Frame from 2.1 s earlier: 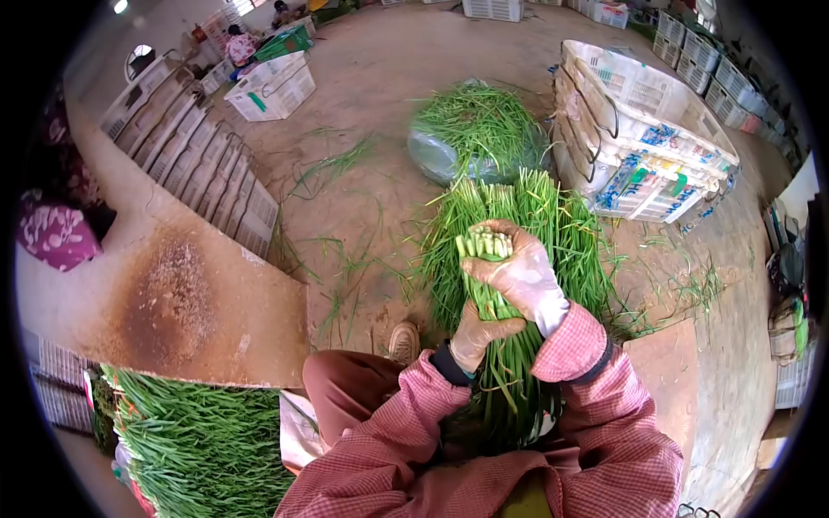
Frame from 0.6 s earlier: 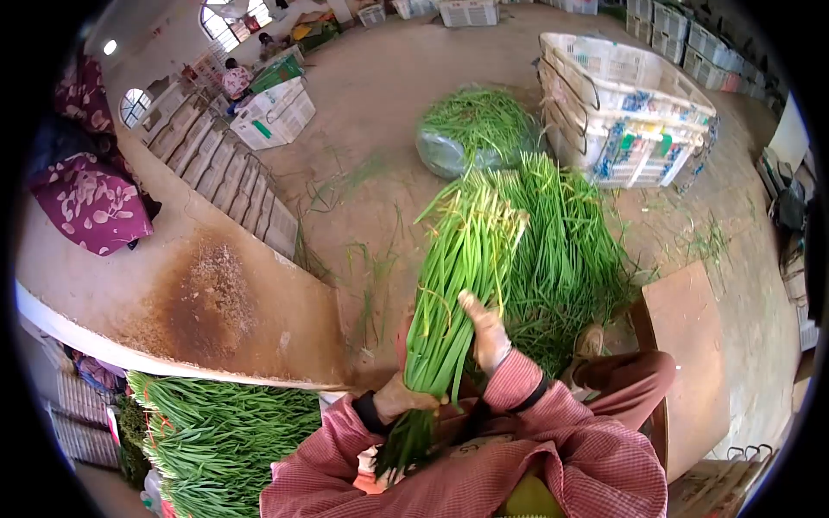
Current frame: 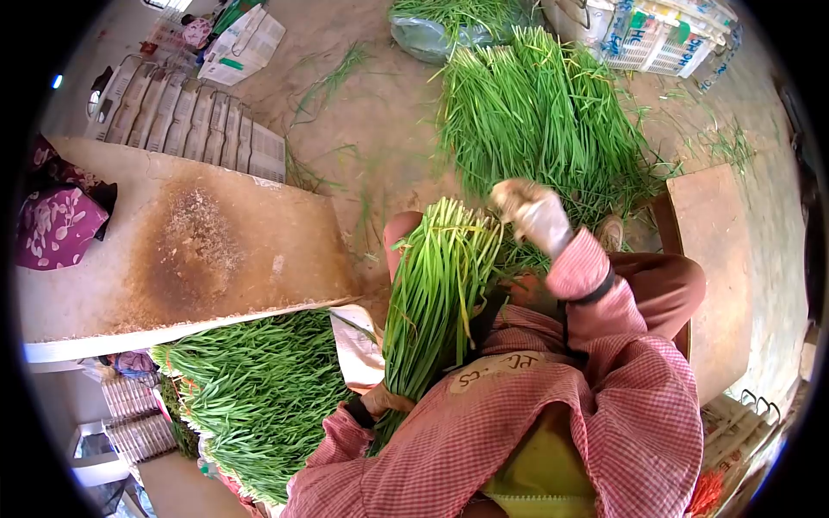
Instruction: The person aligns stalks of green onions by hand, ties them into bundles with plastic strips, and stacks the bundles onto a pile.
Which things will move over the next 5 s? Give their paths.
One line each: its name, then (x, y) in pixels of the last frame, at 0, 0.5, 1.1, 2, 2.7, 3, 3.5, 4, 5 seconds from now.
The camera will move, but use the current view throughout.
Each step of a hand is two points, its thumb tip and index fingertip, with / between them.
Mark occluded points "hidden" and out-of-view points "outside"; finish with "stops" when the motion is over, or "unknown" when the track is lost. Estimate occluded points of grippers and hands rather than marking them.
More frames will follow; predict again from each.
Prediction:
bunch of green onions: (427, 304) (419, 305) (393, 266) (395, 277) (384, 293) (376, 295) (391, 287) (390, 288) (382, 282)
left hand: (417, 408)/(424, 385) (399, 414)/(407, 393) (355, 343)/(357, 326) (324, 326)/(321, 297) (313, 322)/(315, 300) (313, 323)/(317, 302) (322, 316)/(317, 287) (321, 317)/(320, 285) (342, 331)/(339, 295)
right hand: (497, 196)/(496, 196) (527, 240)/(518, 232) (544, 195)/(532, 198) (477, 269)/(476, 201) (566, 222)/(575, 204) (427, 265)/(431, 252) (565, 238)/(571, 211) (448, 201)/(441, 187) (422, 249)/(415, 239)

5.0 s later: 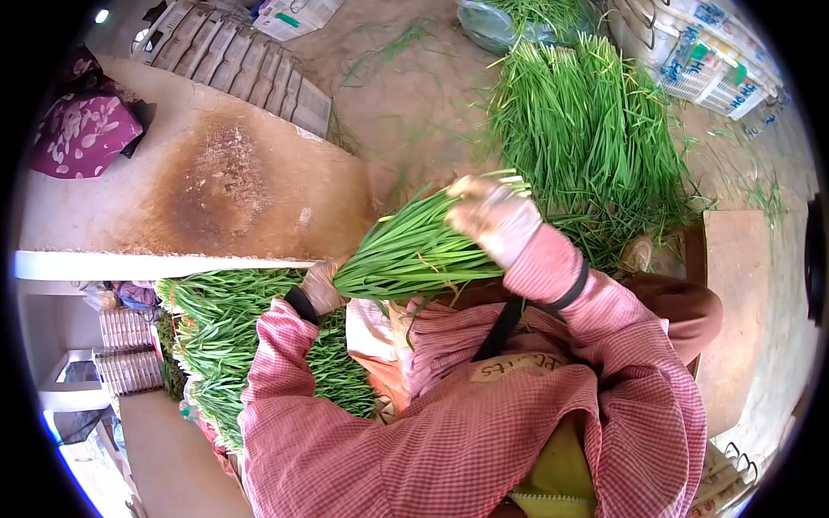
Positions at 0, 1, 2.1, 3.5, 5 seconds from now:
bunch of green onions: (414, 249) (437, 253) (454, 255) (457, 230) (493, 206)
left hand: (364, 290)/(368, 254) (406, 358)/(418, 342) (436, 363)/(436, 334) (401, 332)/(420, 289) (426, 308)/(446, 288)
right hand: (472, 216)/(466, 206) (537, 214)/(535, 199) (587, 206)/(588, 184) (597, 238)/(610, 219) (689, 211)/(676, 190)

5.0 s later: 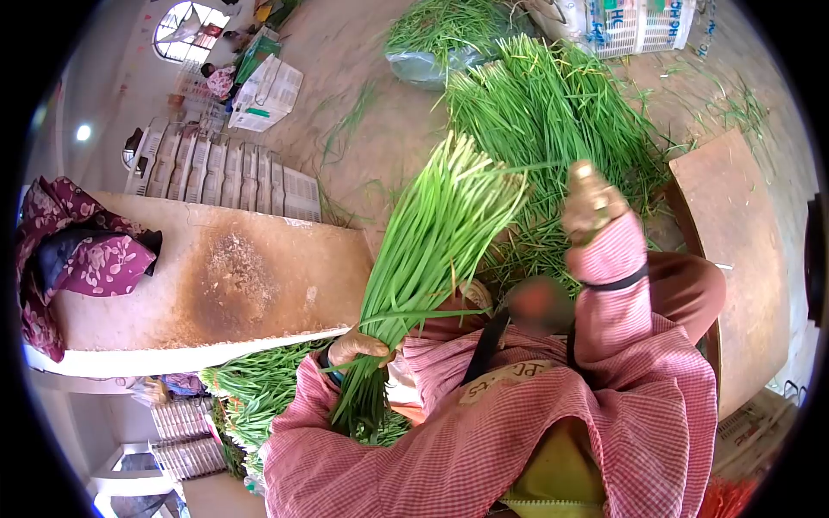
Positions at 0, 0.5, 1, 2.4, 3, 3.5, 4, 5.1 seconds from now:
bunch of green onions: (421, 253) (417, 256) (422, 251) (438, 274) (418, 265) (438, 264) (410, 235) (491, 303)
left hand: (383, 351)/(402, 331) (389, 352)/(402, 332) (380, 353)/(394, 333) (403, 369)/(426, 360) (386, 345)/(405, 332) (395, 346)/(413, 320) (357, 331)/(374, 294) (454, 370)/(481, 338)
right hand: (602, 182)/(579, 168) (468, 270)/(482, 252) (678, 203)/(687, 180) (477, 245)/(483, 227) (613, 186)/(611, 175) (549, 215)/(536, 209) (579, 232)/(586, 226) (583, 172)/(518, 194)

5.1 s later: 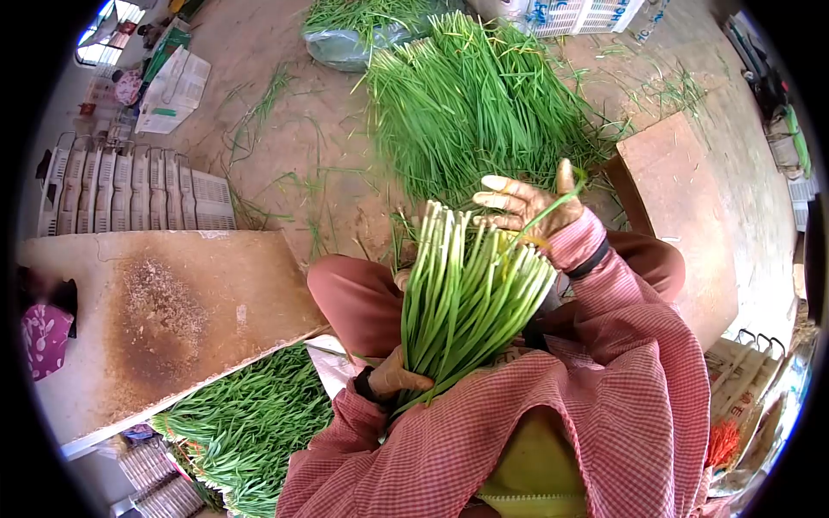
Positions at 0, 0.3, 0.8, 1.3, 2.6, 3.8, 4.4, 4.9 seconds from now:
bunch of green onions: (456, 308) (448, 306) (442, 303) (437, 306) (429, 313) (434, 308) (456, 308) (483, 309)
left hand: (433, 387)/(450, 345) (448, 382)/(445, 347) (450, 367)/(435, 337) (442, 371)/(435, 340) (413, 361)/(426, 341) (431, 377)/(431, 346) (425, 341)/(417, 268) (450, 346)/(487, 309)
right hand: (558, 165)/(481, 188) (489, 274)/(485, 219) (493, 229)/(485, 228) (474, 232)/(482, 183) (487, 241)/(486, 235) (527, 177)/(523, 172) (478, 214)/(441, 227) (546, 138)/(505, 138)

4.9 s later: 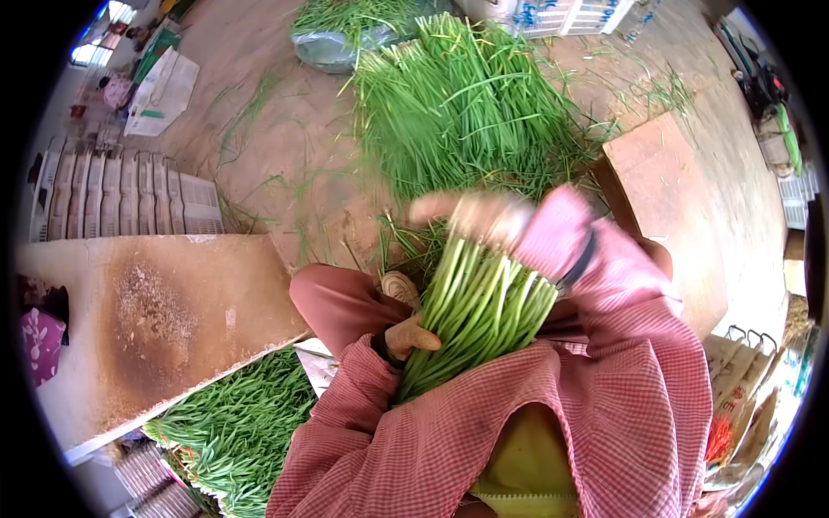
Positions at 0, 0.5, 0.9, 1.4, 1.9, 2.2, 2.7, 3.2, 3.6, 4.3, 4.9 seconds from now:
bunch of green onions: (469, 311) (447, 327) (432, 313) (443, 88) (385, 239) (266, 222) (177, 310) (278, 337) (340, 365) (403, 359) (395, 335)
left hand: (437, 348)/(474, 311) (448, 361)/(461, 298) (454, 321)/(472, 270) (509, 337)/(107, 209) (284, 267)/(270, 174) (222, 317)/(230, 238) (189, 367)/(174, 313) (311, 426)/(320, 354) (363, 455)/(380, 413) (428, 469)/(432, 408) (423, 433)/(421, 379)
right hand: (530, 143)/(490, 142) (472, 277)/(463, 225) (436, 197)/(433, 155) unknown

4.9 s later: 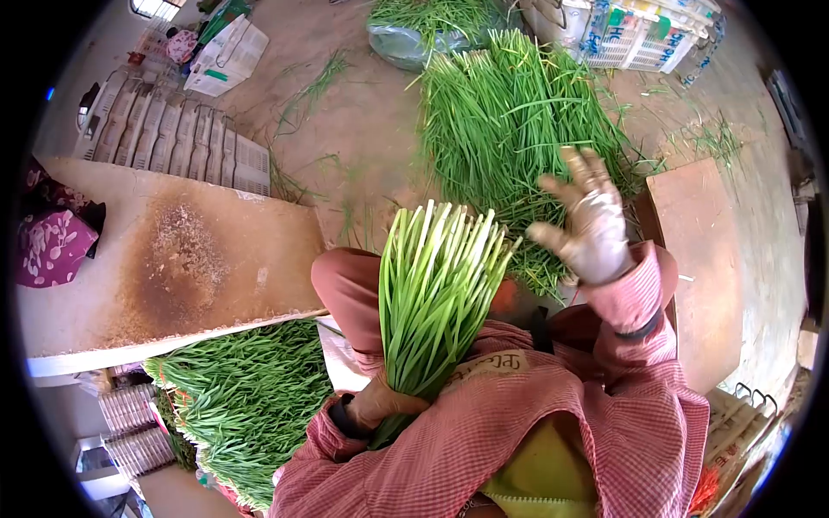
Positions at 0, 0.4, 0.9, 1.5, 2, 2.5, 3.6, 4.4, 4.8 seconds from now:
bunch of green onions: (427, 311) (440, 286) (716, 322) (661, 212) (642, 198) (660, 230) (718, 253) stops
red plastic strip: hidden hidden hidden hidden (675, 284) (705, 300) hidden (696, 205) (696, 205)
bunch of green onions: hidden hidden hidden hidden hidden hidden (583, 85) (590, 111) (590, 121)
left hand: (433, 410)/(443, 358) (446, 385)/(458, 350) (722, 372)/(726, 361) (658, 291)/(681, 234) (661, 286)/(677, 226) (689, 312)/(701, 275) (554, 75)/(559, 66) (561, 77)/(549, 57) (591, 88)/(562, 83)
right hand: (539, 221)/(548, 195) (584, 220)/(604, 189) (748, 319)/(750, 305) (606, 314)/(607, 316) (707, 277)/(704, 281) (739, 321)/(735, 324) (600, 63)/(622, 57) (597, 88)/(601, 88) (595, 89)/(605, 95)

